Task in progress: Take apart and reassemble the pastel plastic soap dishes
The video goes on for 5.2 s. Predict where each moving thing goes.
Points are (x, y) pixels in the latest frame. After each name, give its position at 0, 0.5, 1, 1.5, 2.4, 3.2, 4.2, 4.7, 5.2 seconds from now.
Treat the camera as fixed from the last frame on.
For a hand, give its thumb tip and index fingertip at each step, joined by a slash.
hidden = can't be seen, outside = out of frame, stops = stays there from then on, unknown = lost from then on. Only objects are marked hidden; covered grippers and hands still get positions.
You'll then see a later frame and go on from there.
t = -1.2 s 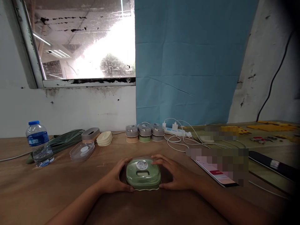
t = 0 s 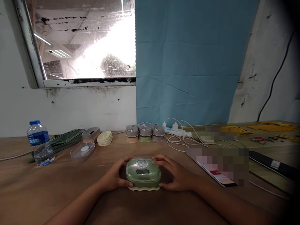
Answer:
left hand: (132, 188)/(132, 157) (131, 187)/(132, 156) (132, 188)/(133, 157) (132, 187)/(131, 153) (132, 188)/(132, 158) (133, 189)/(133, 156) (133, 188)/(133, 157) (134, 193)/(133, 160) (128, 188)/(137, 163)

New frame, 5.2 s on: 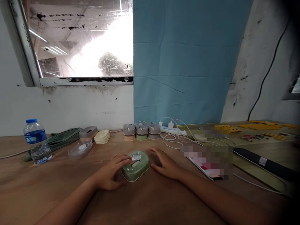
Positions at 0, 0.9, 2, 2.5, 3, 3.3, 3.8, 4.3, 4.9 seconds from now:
green soap dish: (136, 167) (118, 137) stops
clear lid with round sticker: (136, 159) (117, 133) hidden (117, 132) stops
cream soap dish base: (102, 135) (102, 135) (115, 131) (134, 170) (134, 169) (134, 168) (135, 167) (133, 175) (133, 175)
gray slotted soap dish tray: (88, 131) (88, 131) (88, 131) (88, 131) (88, 131) (92, 130) (96, 122) (131, 152) (133, 166)
left hand: (124, 182)/(133, 159) (115, 140)/(118, 135) (112, 138)/(111, 136) (119, 177)/(121, 177) (109, 145)/(112, 141) (95, 133)/(92, 130) (96, 129)/(96, 128) (119, 167)/(122, 162) (118, 173)/(123, 170)
right hand: (152, 166)/(149, 149) (154, 168)/(149, 167) (155, 168)/(148, 155) (155, 176)/(147, 163) (156, 177)/(146, 172) (156, 177)/(146, 173) (156, 177)/(146, 172) (153, 177)/(149, 152) (156, 176)/(143, 163)

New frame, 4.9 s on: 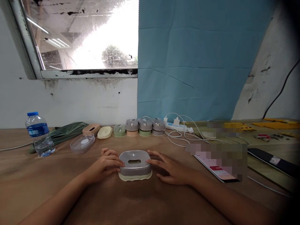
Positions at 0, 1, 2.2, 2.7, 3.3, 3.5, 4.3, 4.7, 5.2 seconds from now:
cream soap dish base: (135, 176) (135, 176) (135, 176) (135, 176) (133, 177) (133, 182) (137, 182) (110, 157) hidden
gray slotted soap dish tray: (135, 163) (134, 166) (135, 167) (135, 167) (135, 168) (138, 172) (142, 172) (119, 148) (117, 125)
clear lid with round sticker: (83, 143) (84, 143) (123, 152) (134, 159) (135, 160) (138, 164) (143, 165) (119, 144) (117, 122)
left hand: (120, 171)/(125, 167) (81, 147)/(82, 147) (112, 148)/(113, 143) (120, 159)/(124, 151) (123, 171)/(126, 154) (123, 177)/(126, 156) (114, 162)/(118, 158) (105, 156)/(109, 153) (106, 156)/(109, 154)
right hand: (160, 175)/(146, 161) (160, 175)/(146, 167) (160, 176)/(147, 164) (161, 176)/(149, 156) (160, 173)/(148, 160) (159, 174)/(150, 167) (156, 187)/(149, 166) (124, 159)/(118, 144) (112, 125)/(114, 121)

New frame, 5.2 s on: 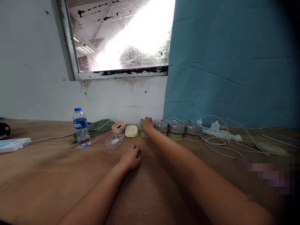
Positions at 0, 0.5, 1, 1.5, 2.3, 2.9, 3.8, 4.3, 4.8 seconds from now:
cream soap dish base: (132, 130) (131, 131) (143, 130) (180, 174) (179, 173) (180, 177) (183, 190) stops
peach slotted soap dish tray: (119, 127) (119, 127) (119, 127) (119, 127) (123, 127) (135, 138) (176, 175) (173, 174) (173, 174)
clear lid with round sticker: (114, 141) (114, 141) (114, 141) (114, 141) (114, 141) (114, 141) (114, 141) (116, 140) (123, 136)
left hand: (140, 156)/(141, 154) (140, 158)/(139, 155) (140, 158)/(141, 154) (151, 127)/(143, 119) (131, 125)/(126, 124) unknown
right hand: (140, 125)/(142, 121) (129, 137)/(129, 134) (152, 140)/(149, 136) (207, 183)/(197, 182) (203, 181)/(194, 181) (205, 176)/(190, 169) (205, 203)/(183, 174) (204, 203)/(183, 174) (201, 199)/(183, 165)

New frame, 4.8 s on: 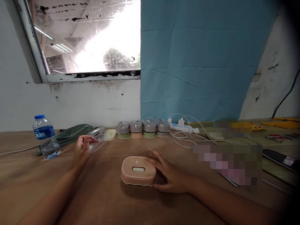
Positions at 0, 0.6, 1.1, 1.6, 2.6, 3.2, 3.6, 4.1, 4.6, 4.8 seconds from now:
cream soap dish base: (138, 183) (138, 183) (139, 182) (142, 178) hidden hidden hidden hidden hidden hidden
peach slotted soap dish tray: (138, 171) (138, 172) (139, 172) (142, 168) (155, 160) (117, 148) (109, 151) (109, 144) (112, 133) (112, 133)
clear lid with round sticker: (95, 140) (135, 160) (140, 163) (144, 162) (157, 155) (117, 143) (108, 146) (108, 139) (112, 130) (113, 130)
cream soap dish base: (110, 134) (110, 134) (110, 134) (110, 134) (132, 166) stops
left hand: (90, 135)/(91, 139) (120, 150)/(124, 154) (125, 166)/(130, 155) (123, 151)/(127, 146) (134, 190)/(143, 179) (103, 158)/(108, 145) (93, 162)/(106, 153) (107, 148)/(112, 142) (110, 136)/(114, 132) (109, 135)/(111, 129)
right hand: (157, 187)/(145, 160) (158, 184)/(145, 161) (157, 181)/(145, 168) (159, 182)/(149, 168) (163, 173)/(154, 148) (129, 152)/(113, 139) (119, 147)/(101, 144) (142, 152)/(140, 151) (156, 189)/(140, 180) (156, 189)/(140, 176)

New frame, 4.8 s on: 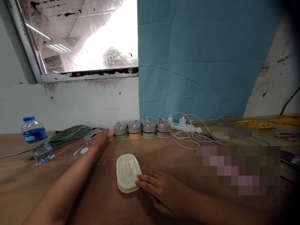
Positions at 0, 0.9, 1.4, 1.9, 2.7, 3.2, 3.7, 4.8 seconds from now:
cream soap dish base: (128, 173) (141, 173) (140, 187) stops
gray slotted soap dish tray: (93, 135) (108, 122) (140, 169) (140, 171) (140, 171) (141, 174) stops
clear lid with round sticker: (82, 151) (82, 151) (82, 151) (82, 151) (103, 142) (132, 159) (136, 161) (142, 166)
left hand: (105, 136)/(108, 130) (104, 134)/(102, 129) (128, 180)/(134, 173) (117, 168)/(125, 160) (103, 147)/(95, 148) (125, 162)/(118, 164) (128, 162)/(123, 166) (132, 184)/(133, 160)
right hand: (154, 198)/(136, 183) (164, 176)/(153, 166) (165, 181)/(149, 162) (164, 181)/(149, 168) (164, 182)/(150, 168) (164, 183)/(152, 155) (165, 186)/(150, 159) (165, 180)/(155, 165)

